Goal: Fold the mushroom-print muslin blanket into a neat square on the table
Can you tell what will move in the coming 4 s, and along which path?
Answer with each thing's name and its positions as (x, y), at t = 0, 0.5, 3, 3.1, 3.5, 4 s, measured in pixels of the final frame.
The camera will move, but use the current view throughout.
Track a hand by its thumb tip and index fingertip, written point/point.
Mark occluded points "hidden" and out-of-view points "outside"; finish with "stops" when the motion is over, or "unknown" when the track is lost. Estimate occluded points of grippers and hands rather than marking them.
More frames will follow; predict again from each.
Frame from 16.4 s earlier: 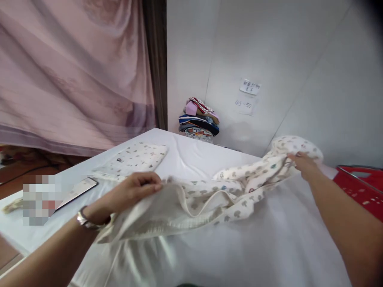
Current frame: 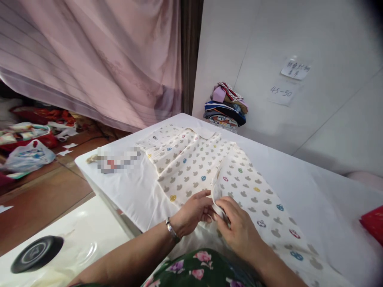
mushroom-print muslin blanket: (221, 179) (216, 187) (224, 194) (223, 194) (223, 195) (233, 199)
left hand: (217, 202)/(219, 198) (234, 178)/(234, 178) (219, 159)/(220, 162) (218, 160)/(221, 163) (218, 162)/(222, 164) (226, 146)/(229, 147)
right hand: (220, 214)/(214, 204) (272, 227)/(264, 218) unknown

